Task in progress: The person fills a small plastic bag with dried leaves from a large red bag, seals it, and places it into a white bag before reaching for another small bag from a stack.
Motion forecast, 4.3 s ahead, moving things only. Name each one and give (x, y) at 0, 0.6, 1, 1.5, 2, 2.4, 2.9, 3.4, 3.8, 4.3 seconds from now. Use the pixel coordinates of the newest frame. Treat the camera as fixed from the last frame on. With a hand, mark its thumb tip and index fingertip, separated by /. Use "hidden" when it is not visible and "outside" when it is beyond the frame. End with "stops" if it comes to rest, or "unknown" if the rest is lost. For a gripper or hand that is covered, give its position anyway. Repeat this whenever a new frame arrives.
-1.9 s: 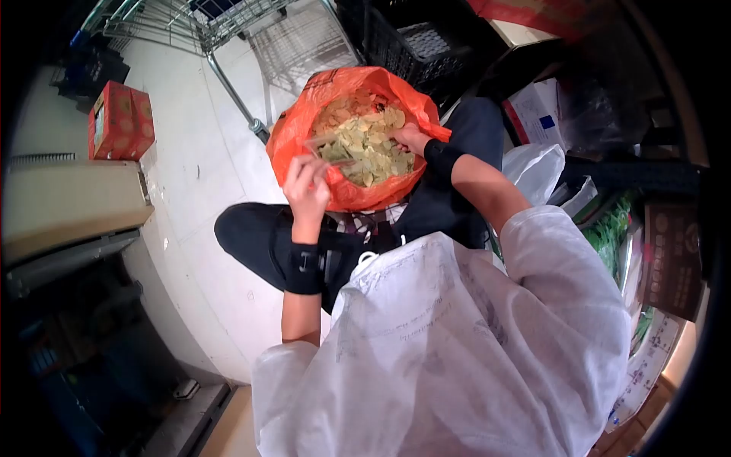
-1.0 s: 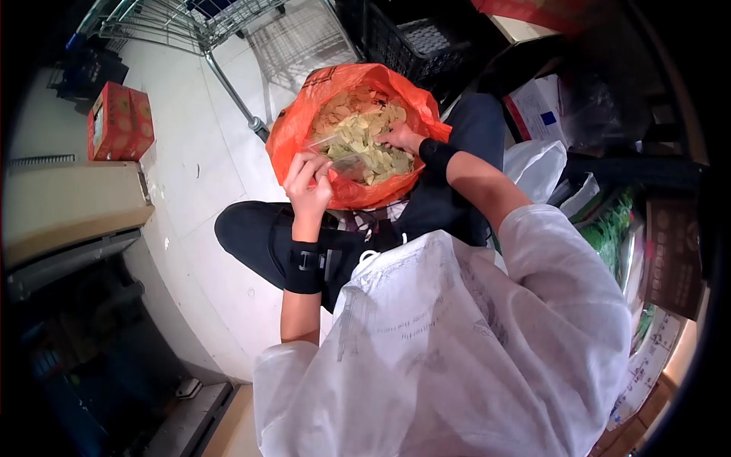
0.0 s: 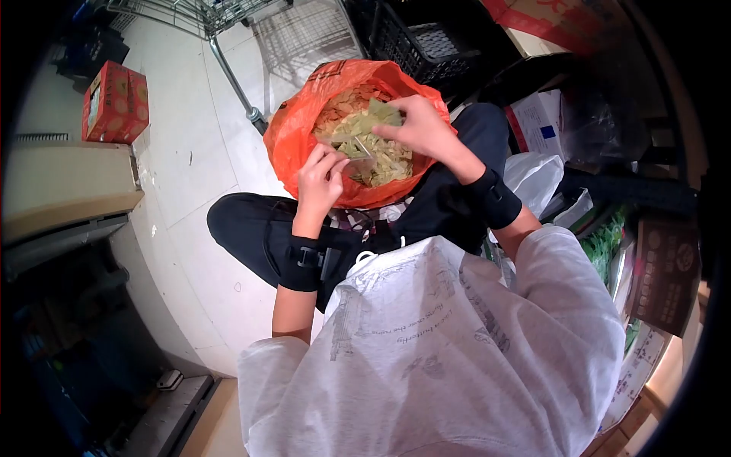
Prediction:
small clear plastic zip bag: (355, 154) (353, 160) (354, 160) (353, 159) (343, 153) (340, 153) (346, 154) (349, 160) (355, 164) (350, 160)
handful of dried bay leaves: (380, 115) (349, 141) (346, 146) hidden hidden hidden hidden hidden hidden hidden
left hand: (340, 161)/(343, 156) (340, 162)/(344, 155) (344, 162)/(346, 157) (344, 161)/(346, 157) (326, 158)/(328, 154) (323, 161)/(324, 159) (331, 162)/(332, 159) (332, 166)/(334, 163) (340, 166)/(342, 162) (336, 162)/(337, 159)
right hand: (376, 126)/(379, 111) (356, 150)/(351, 137) (354, 146)/(352, 136) (352, 148)/(345, 140) (367, 105)/(367, 104) (378, 108)/(378, 111) (376, 110)/(377, 114) (385, 106)/(389, 109) (371, 129)/(376, 129) (379, 132)/(383, 128)

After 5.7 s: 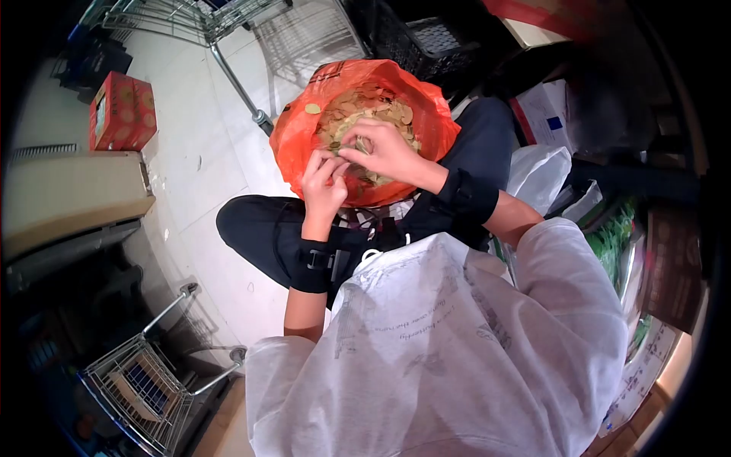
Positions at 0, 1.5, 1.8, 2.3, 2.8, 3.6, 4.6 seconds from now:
small clear plastic zip bag: (351, 162) (346, 162) (351, 163) (340, 150) (347, 157) stops
handful of dried bay leaves: (356, 144) (326, 129) (345, 150) hidden hidden hidden hidden
handful of dried bay leaves: hidden hidden hidden hidden (396, 152) (366, 120) (343, 150)
right hand: (343, 147)/(346, 140) (331, 120)/(333, 117) (354, 136)/(352, 128) (407, 148)/(409, 140) (404, 166)/(404, 157) (369, 126)/(376, 115) (369, 153)/(346, 143)

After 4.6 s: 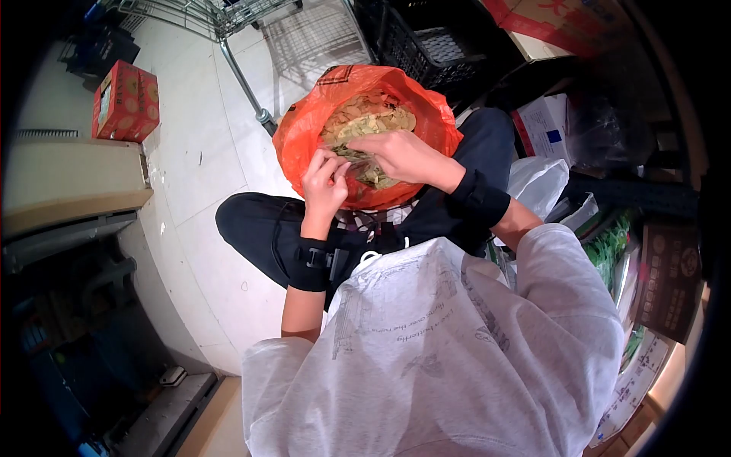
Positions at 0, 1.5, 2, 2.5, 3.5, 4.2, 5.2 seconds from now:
left hand: (343, 164)/(345, 160) (335, 166)/(333, 164) (339, 161)/(339, 159) (343, 163)/(344, 161) (353, 168)/(353, 164) (350, 158)/(346, 152) (338, 130)/(336, 128)
right hand: (373, 155)/(352, 145) (420, 169)/(415, 157) (406, 145)/(407, 141) (397, 131)/(403, 128) (353, 150)/(352, 144) (366, 157)/(357, 150) (363, 125)/(353, 126)

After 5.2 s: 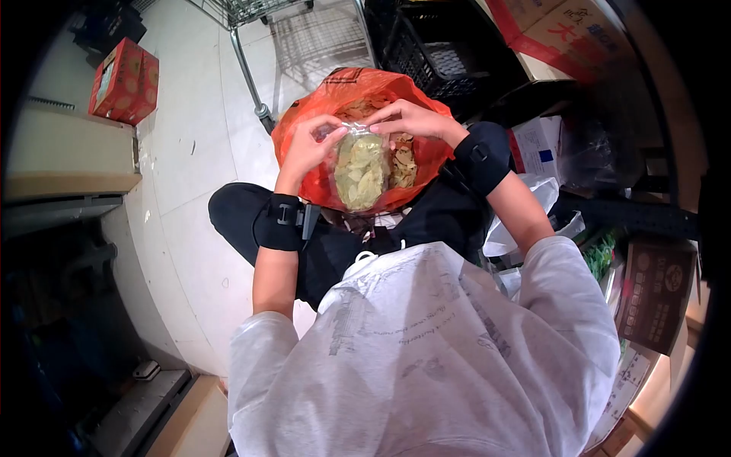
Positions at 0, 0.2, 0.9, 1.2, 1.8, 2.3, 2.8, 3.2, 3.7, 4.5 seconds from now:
small clear plastic zip bag: (360, 169) (353, 175) (360, 168) (364, 161) (361, 160) (364, 156) (367, 161) (367, 167) (368, 177) (373, 184)
left hand: (345, 128)/(342, 126) (346, 126)/(345, 122) (348, 130)/(348, 128) (344, 131)/(346, 129) (340, 123)/(343, 117) (349, 127)/(350, 125) (349, 128)/(350, 127) (351, 127)/(351, 126) (362, 138)/(354, 137) (373, 149)/(360, 145)
right hand: (371, 126)/(360, 125) (368, 126)/(358, 132) (373, 141)/(358, 133) (372, 143)/(354, 124) (375, 127)/(367, 116) (384, 135)/(378, 128) (389, 131)/(381, 127) (386, 125)/(386, 124) (388, 131)/(394, 138) (403, 155)/(407, 161)

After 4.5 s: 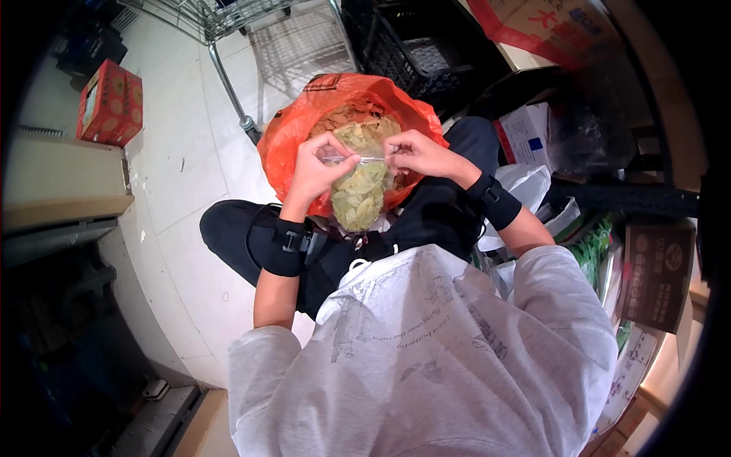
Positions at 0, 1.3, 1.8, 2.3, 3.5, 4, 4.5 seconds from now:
left hand: (357, 156)/(344, 153) (350, 146)/(352, 151) (350, 144)/(353, 153) (355, 151)/(354, 158) (369, 166)/(368, 167) (364, 157)/(362, 160) (355, 149)/(356, 157)

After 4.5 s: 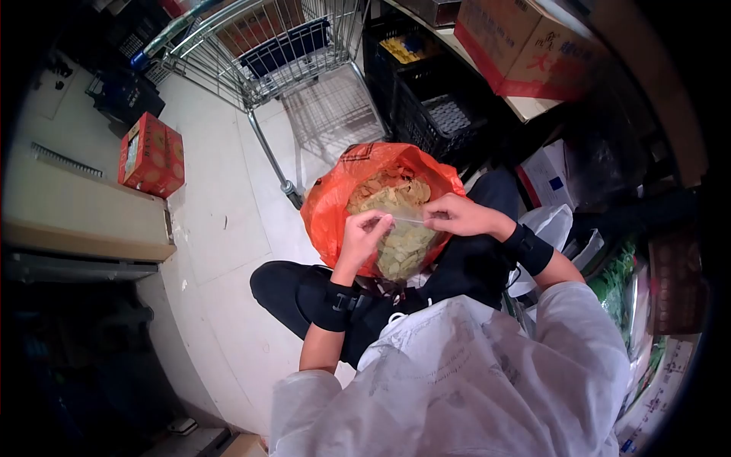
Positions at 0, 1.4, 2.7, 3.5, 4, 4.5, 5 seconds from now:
small clear plastic zip bag: (404, 247) (401, 241) (398, 230) (427, 268) (450, 285) (576, 216) (576, 249)
left hand: (389, 215)/(391, 222) (378, 209)/(378, 223) (356, 198)/(365, 214) (424, 265)/(418, 260) (415, 294)/(408, 290) (513, 259)/(519, 251) (516, 252)/(514, 243)
right hand: (429, 224)/(430, 223) (387, 224)/(390, 218) (434, 218)/(437, 202) (444, 255)/(447, 248) (486, 279)/(498, 276) (594, 225)/(590, 235) (590, 249)/(584, 259)

